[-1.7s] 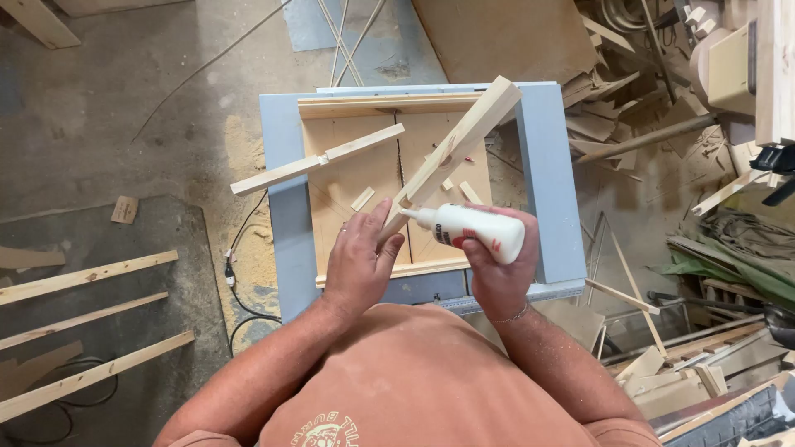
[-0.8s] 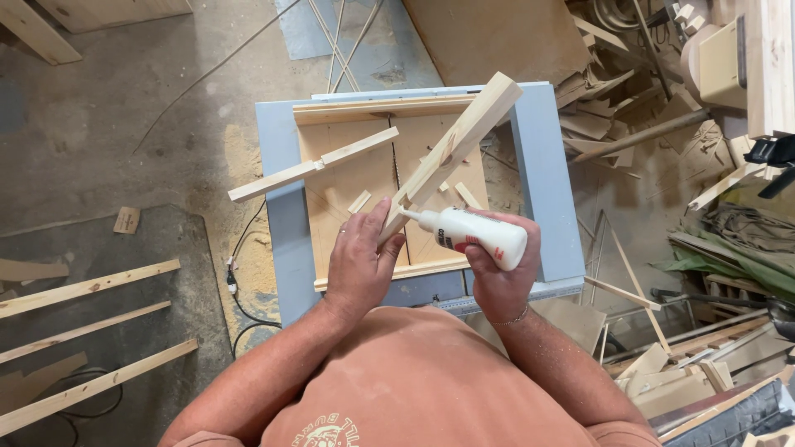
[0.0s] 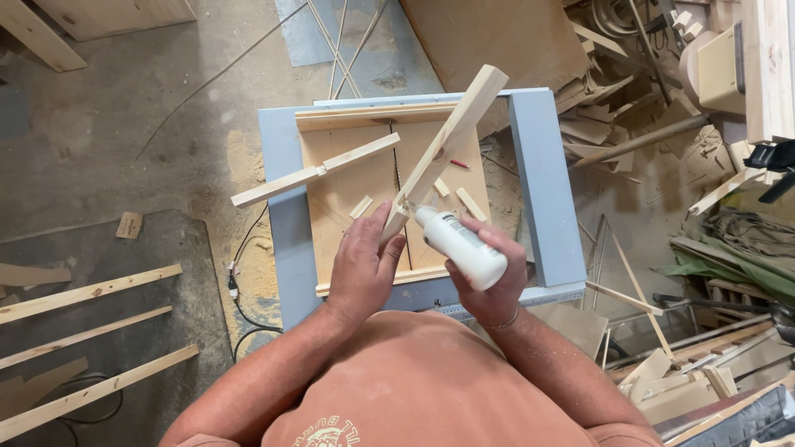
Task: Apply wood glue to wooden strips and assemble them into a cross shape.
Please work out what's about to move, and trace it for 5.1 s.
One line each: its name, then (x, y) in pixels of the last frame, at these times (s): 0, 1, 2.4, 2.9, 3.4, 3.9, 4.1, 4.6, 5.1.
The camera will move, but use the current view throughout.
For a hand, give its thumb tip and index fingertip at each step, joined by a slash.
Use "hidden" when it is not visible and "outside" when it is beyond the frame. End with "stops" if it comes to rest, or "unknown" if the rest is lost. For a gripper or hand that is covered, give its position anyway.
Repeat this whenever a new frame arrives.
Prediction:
white glue bottle: (461, 247) (454, 241) (452, 242) (454, 240) (460, 234) (546, 184) (553, 182) (500, 193) (466, 223)
long notched wooden strip: (412, 195) (408, 193) (407, 197) (408, 195) (406, 192) (411, 209) (401, 212) (421, 213) (413, 212)
left hand: (403, 238)/(390, 203) (405, 242)/(391, 203) (397, 242)/(389, 210) (398, 242)/(391, 210) (397, 242)/(390, 208) (393, 246)/(398, 225) (385, 246)/(388, 227) (405, 248)/(404, 228) (405, 245)/(404, 226)
right hand: (443, 259)/(484, 233) (440, 252)/(478, 226) (438, 252)/(474, 226) (440, 251)/(475, 226) (450, 244)/(485, 216) (581, 176)/(552, 176) (583, 171)/(549, 174) (522, 185)/(506, 185) (456, 234)/(496, 197)

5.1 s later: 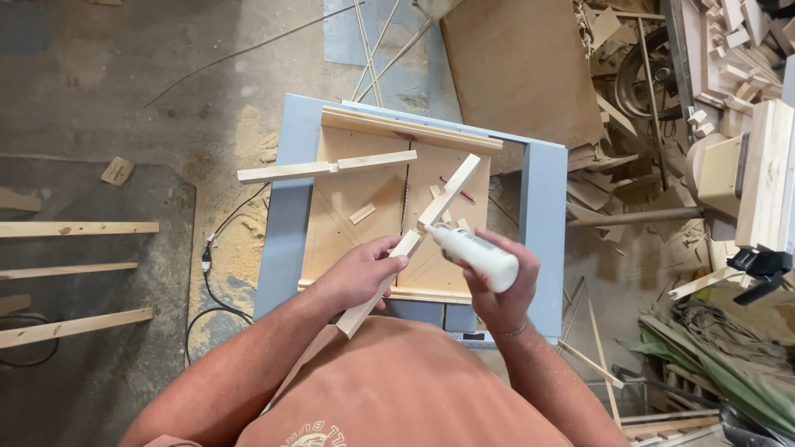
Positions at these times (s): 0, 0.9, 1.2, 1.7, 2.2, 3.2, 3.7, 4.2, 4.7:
white glue bottle: (477, 256) (467, 254) (483, 241) (532, 237) (552, 243) (554, 261) (555, 270) stops
long notched wooden strip: (419, 231) (418, 230) (419, 225) (416, 226) (397, 235) (392, 248) (400, 237) (404, 211) (342, 204)
long notched wooden strip: (333, 166) (333, 166) (333, 166) (333, 166) (333, 166) (333, 166) (333, 164) (340, 196) (341, 210)
left hand: (404, 261)/(405, 242) (402, 264)/(398, 243) (406, 267)/(400, 235) (401, 267)/(397, 236) (375, 268)/(382, 250) (349, 264)/(370, 241) (329, 187)/(316, 153) (326, 213)/(319, 206) (329, 234)/(317, 223)
right hand: (459, 263)/(506, 238) (453, 258)/(497, 244) (482, 238)/(508, 239) (551, 227)/(546, 230) (545, 254)/(560, 247) (484, 219)/(496, 200) (428, 258)/(416, 253) (412, 239)/(414, 233) (360, 234)/(363, 220)

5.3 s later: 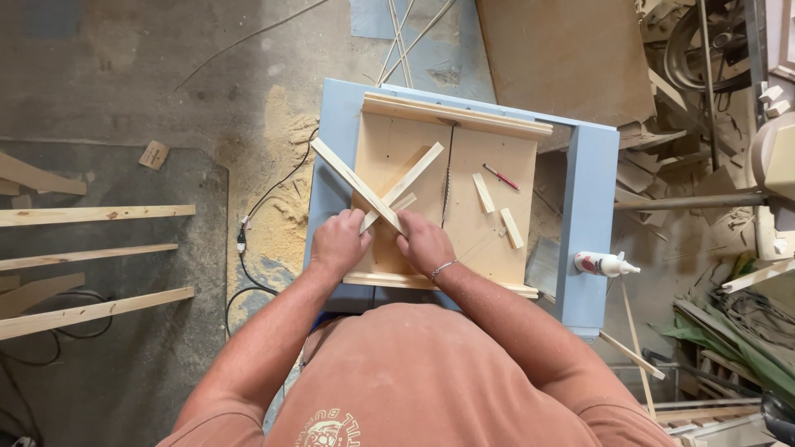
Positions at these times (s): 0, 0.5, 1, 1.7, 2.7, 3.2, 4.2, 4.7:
long notched wooden strip: (378, 210) (380, 210) (379, 208) (387, 194) stops
small thin wood scrap: (404, 202) (404, 202) (407, 209) (432, 201) (405, 188) (413, 195) (394, 193) (395, 196)
left hand: (365, 234)/(357, 227) (372, 233)/(359, 223) (370, 229)/(361, 223) (404, 214)/(382, 178) stops
right hand: (400, 238)/(397, 217) (401, 226)/(404, 215) (411, 217)/(420, 211) (429, 211)/(427, 198) (408, 191)/(410, 194) (419, 197)/(418, 200) (396, 191)/(406, 197) (399, 195)/(407, 201)

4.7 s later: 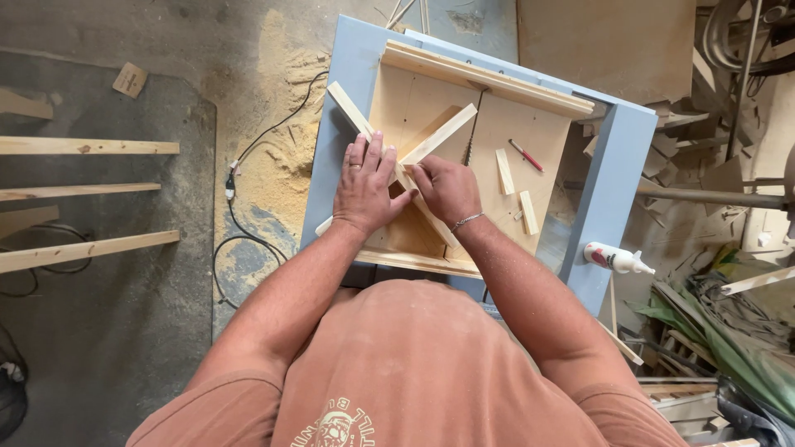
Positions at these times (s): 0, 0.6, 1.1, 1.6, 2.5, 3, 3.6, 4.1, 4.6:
small thin wood scrap: (407, 169) (405, 168) (417, 157) (430, 168) (431, 172) (428, 174) (427, 180) (429, 170) (436, 175)
left hand: (412, 193)/(392, 150) (412, 192)/(392, 150) (410, 186)/(391, 150) (414, 186)/(391, 154) (415, 185)/(392, 156) (419, 178)/(391, 141) (418, 173)/(390, 143) (403, 177)/(390, 144) (380, 174)/(379, 146)
right hand: (412, 168)/(419, 175) (409, 166)/(418, 172) (419, 159)/(417, 161) (435, 167)/(427, 170) (434, 170)/(429, 173) (428, 174)/(425, 178) (431, 179)/(426, 183) (429, 168)/(426, 171) (439, 178)/(435, 177)

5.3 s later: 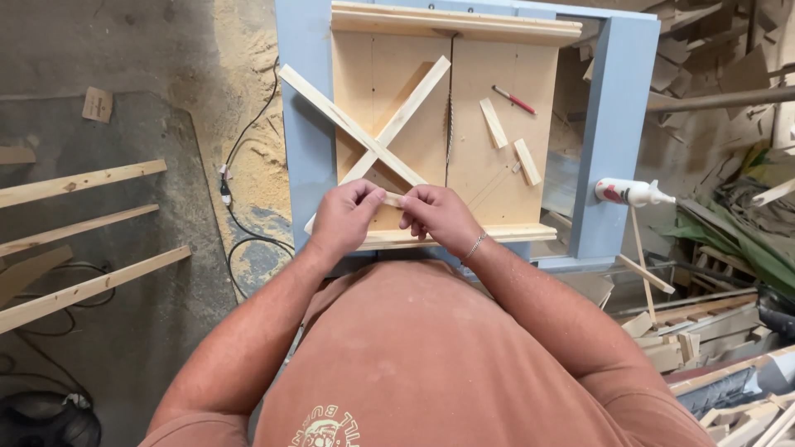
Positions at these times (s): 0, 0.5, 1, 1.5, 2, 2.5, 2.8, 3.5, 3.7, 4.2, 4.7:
long notched wooden strip: (378, 149) (378, 149) (378, 148) (378, 146) (379, 149) (362, 148) (356, 149) (367, 149) (368, 148) stops
long notched wooden strip: (376, 149) (376, 149) (377, 149) (377, 147) (379, 149) (364, 151) (356, 154) (365, 157) (366, 156) (370, 151) (373, 140)
small thin wood scrap: (393, 199) (389, 197) (387, 171) (387, 170) (402, 164) (389, 183) (370, 146) (370, 130) (370, 126) (370, 115) (378, 107)
left hand: (381, 190)/(384, 198) (379, 183)/(367, 193) (361, 188)/(351, 171) (360, 188)/(350, 177) (365, 188)/(353, 175) (375, 178)/(380, 179) (389, 208)/(378, 196) (410, 225)/(395, 176) (408, 225)/(393, 175) (404, 221)/(393, 175) (398, 205)/(391, 159)
right hand: (401, 200)/(402, 210) (397, 205)/(394, 218) (390, 181)/(388, 198) (388, 177)/(388, 199) (407, 174)/(407, 194) (405, 184)/(400, 182) (381, 143)/(378, 137) (360, 141)/(362, 139) (362, 139)/(364, 138) (371, 101)/(378, 108) (391, 102)/(387, 100)

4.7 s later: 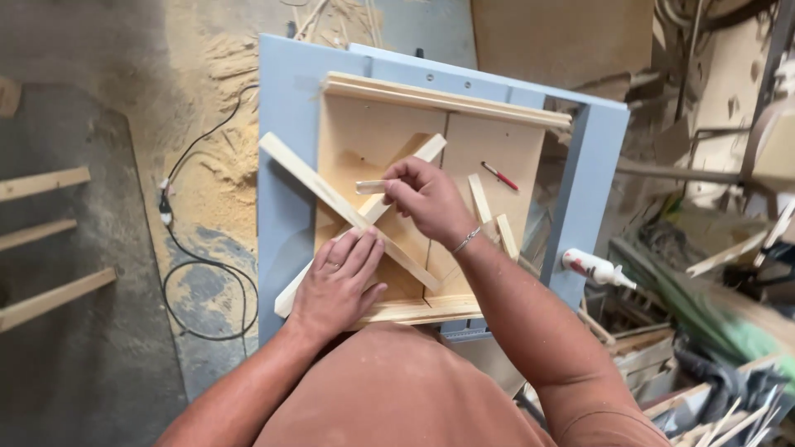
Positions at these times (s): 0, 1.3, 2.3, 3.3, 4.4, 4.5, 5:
small thin wood scrap: (373, 187) (388, 224) (363, 199) (405, 221) (392, 220) (391, 218) (407, 217)
left hand: (385, 286)/(383, 243) (391, 277)/(389, 240) (386, 277)/(383, 239) (372, 241)/(345, 223) (374, 244)/(342, 222) (373, 244)/(343, 222) (382, 240)/(359, 236)
right hand: (387, 185)/(382, 181) (403, 234)/(398, 230) (369, 189)/(372, 191) (418, 213)/(416, 213) (408, 215)/(403, 211) (408, 214)/(403, 210) (420, 220)/(421, 209)

